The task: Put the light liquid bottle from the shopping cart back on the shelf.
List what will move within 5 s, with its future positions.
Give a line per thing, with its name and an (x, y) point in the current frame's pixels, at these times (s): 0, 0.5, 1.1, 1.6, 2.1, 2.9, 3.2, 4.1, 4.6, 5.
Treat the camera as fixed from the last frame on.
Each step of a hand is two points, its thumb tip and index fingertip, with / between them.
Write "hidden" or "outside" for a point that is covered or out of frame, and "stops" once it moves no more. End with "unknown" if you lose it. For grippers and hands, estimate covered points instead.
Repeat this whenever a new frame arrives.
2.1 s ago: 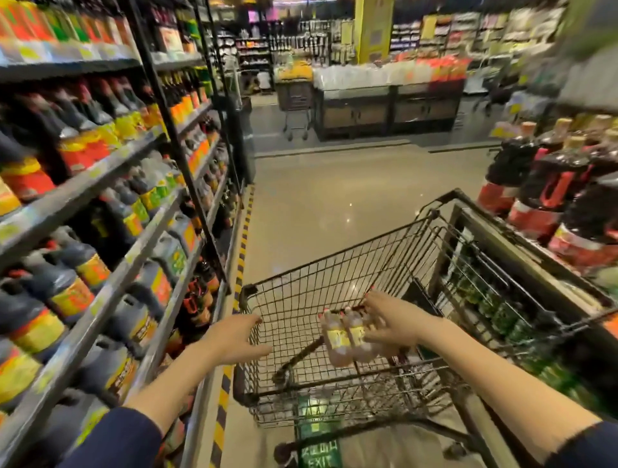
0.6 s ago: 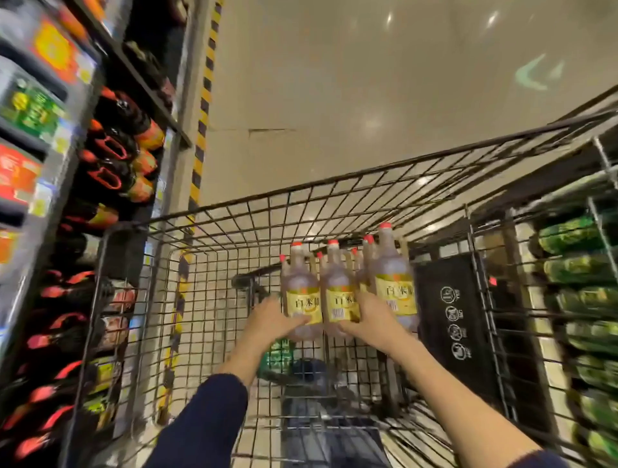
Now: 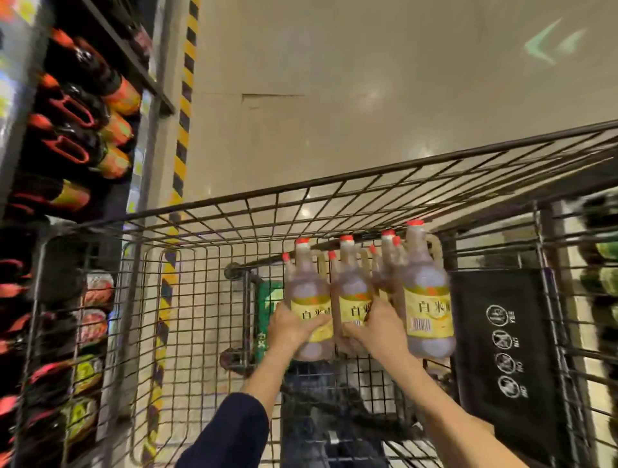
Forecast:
light vinegar jug with yellow label: (309, 307) (281, 324) (268, 328) (221, 384) hidden hidden hidden hidden hidden hidden
light vinegar jug with yellow label: (353, 301) (354, 297) (350, 303) (330, 337) outside hidden hidden hidden hidden hidden
left hand: (335, 316)/(298, 309) (301, 337)/(274, 324) (289, 342)/(265, 328) (255, 390)/(226, 375) outside unknown
right hand: (341, 322)/(367, 301) (328, 317)/(378, 299) (321, 315)/(365, 312) (303, 369)/(348, 340) unknown

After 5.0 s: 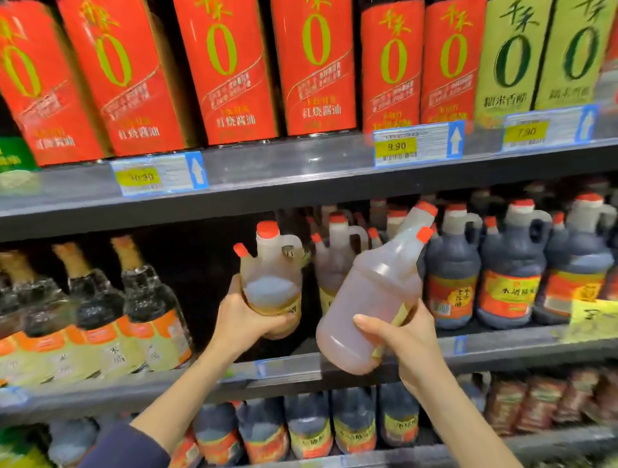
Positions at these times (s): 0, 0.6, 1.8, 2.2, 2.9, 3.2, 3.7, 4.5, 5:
light vinegar jug with yellow label: (271, 285) (276, 281) (280, 267) (282, 265) (274, 262) (239, 247) stops
light vinegar jug with yellow label: (373, 297) (366, 299) (362, 303) (362, 301) (355, 303) (331, 311) (289, 298) (281, 296) (283, 296)
left hand: (292, 318)/(259, 276) (298, 308)/(275, 276) (291, 262)/(285, 243) (294, 258)/(286, 244) (282, 254)/(264, 244) (329, 333)/(333, 293) (289, 328)/(292, 284) (284, 326)/(284, 289) (298, 292)/(264, 277)
right hand: (359, 330)/(378, 282) (346, 328)/(378, 289) (348, 337)/(377, 299) (348, 336)/(376, 298) (341, 342)/(368, 297) (315, 351)/(344, 298) (273, 340)/(299, 289) (271, 324)/(308, 315) (292, 336)/(302, 310)

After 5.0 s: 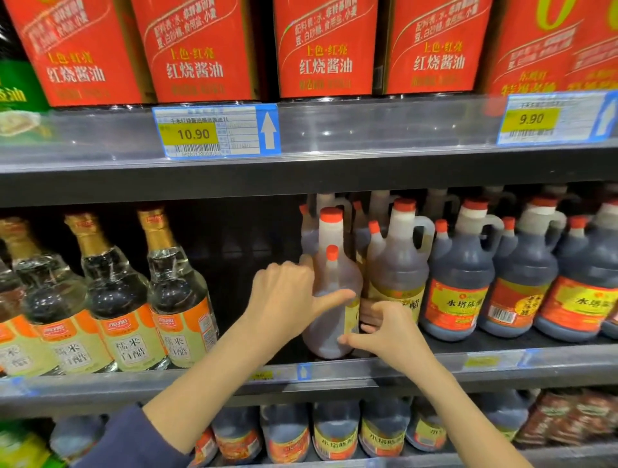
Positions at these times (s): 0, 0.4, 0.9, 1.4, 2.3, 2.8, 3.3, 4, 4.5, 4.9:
light vinegar jug with yellow label: (332, 292) (337, 288) (337, 284) (336, 283) (334, 278) (336, 284) (336, 284) hidden hidden hidden
left hand: (353, 290)/(308, 268) (340, 288)/(326, 259) (331, 293)/(313, 257) (351, 334)/(312, 292) (335, 328)/(319, 281) (358, 370)/(330, 324) outside unknown
right hand: (336, 336)/(344, 306) (338, 331)/(358, 321) (340, 331)/(359, 326) (336, 328)/(356, 320) (339, 323)/(357, 319) (421, 375)/(424, 326) outside unknown

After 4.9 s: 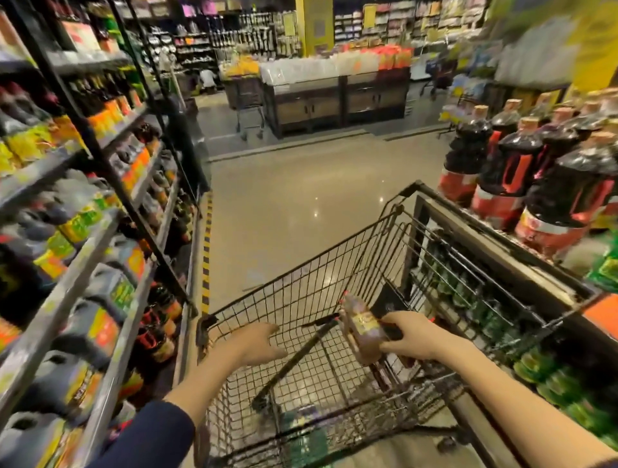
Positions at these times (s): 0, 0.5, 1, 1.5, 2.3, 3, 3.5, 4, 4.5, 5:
light vinegar jug with yellow label: (364, 328) (364, 328) (364, 328) (365, 324) (375, 331) (387, 331) (374, 319) (329, 314) (205, 424) hidden
light vinegar jug with yellow label: hidden (346, 318) (346, 318) (346, 318) (346, 318) (351, 322) (328, 314) (280, 327) outside hidden
left hand: (288, 351)/(278, 324) (331, 328)/(320, 319) (332, 331)/(319, 326) (338, 344)/(328, 344) (352, 337)/(337, 346) (367, 329)/(357, 343) (340, 326)/(329, 330) (289, 340)/(273, 342) outside unknown
right hand: (383, 348)/(379, 326) (386, 311)/(387, 301) (359, 320)/(371, 312) (348, 330)/(373, 316) (354, 322)/(378, 317) (367, 322)/(389, 313) (356, 313)/(373, 307) (323, 318)/(333, 302) outside/(201, 418) unknown

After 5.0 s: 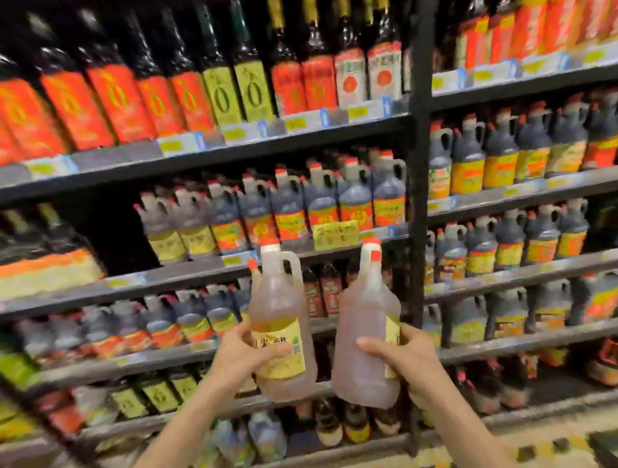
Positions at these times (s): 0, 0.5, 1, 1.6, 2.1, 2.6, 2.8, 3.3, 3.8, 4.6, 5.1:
light vinegar jug with yellow label: (368, 331) (203, 297) (166, 248) (155, 233) (148, 233) (152, 234) (149, 233) (155, 234) (155, 234) (154, 235) (147, 235)
light vinegar jug with yellow label: (281, 331) (107, 327) (86, 257) (88, 231) (114, 237) (125, 231) (129, 230) (133, 229) (133, 229) (136, 228) (122, 223)
left hand: (292, 350)/(277, 331) (137, 349)/(115, 332) (119, 268)/(84, 264) (118, 244)/(90, 235) (138, 255)/(117, 238) (146, 245)/(133, 233) (151, 244)/(135, 230) (154, 242)/(139, 228) (156, 240)/(138, 229) (156, 256)/(143, 246) (140, 243)/(124, 233)
right hand: (353, 348)/(367, 333) (191, 314)/(210, 296) (157, 262)/(175, 250) (138, 242)/(170, 229) (122, 243)/(167, 229) (126, 245)/(169, 230) (120, 242)/(169, 229) (133, 242)/(170, 230) (133, 242)/(171, 230) (134, 244)/(167, 230) (127, 247)/(160, 228)

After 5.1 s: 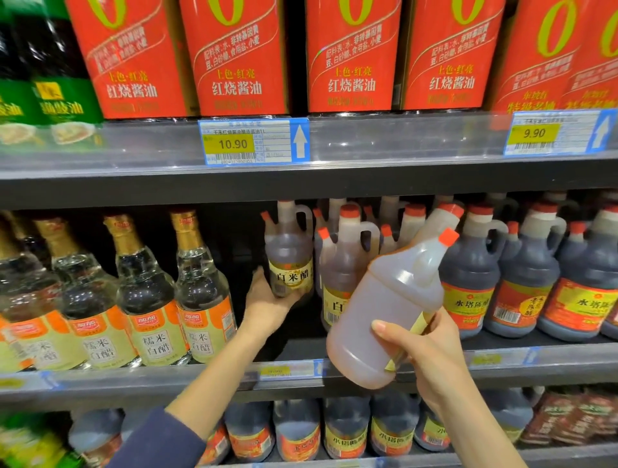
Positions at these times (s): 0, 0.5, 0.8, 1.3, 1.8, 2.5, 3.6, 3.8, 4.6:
light vinegar jug with yellow label: (388, 304) (312, 307) (294, 290) (288, 296) (286, 294) (293, 288) (293, 280) stops
light vinegar jug with yellow label: (289, 254) (265, 231) stops
left hand: (302, 288)/(266, 262) (314, 320)/(307, 273) (300, 316)/(283, 269) (295, 327)/(276, 296) (290, 314)/(277, 280) (295, 332)/(277, 289) (298, 318)/(268, 295) (294, 317)/(269, 308) (298, 331)/(278, 303)
right hand: (366, 332)/(396, 288) (297, 348)/(316, 286) (284, 335)/(300, 288) (272, 336)/(300, 298) (274, 321)/(309, 318) (296, 333)/(305, 311) (291, 326)/(313, 325) (291, 322)/(313, 324) (293, 331)/(313, 321)

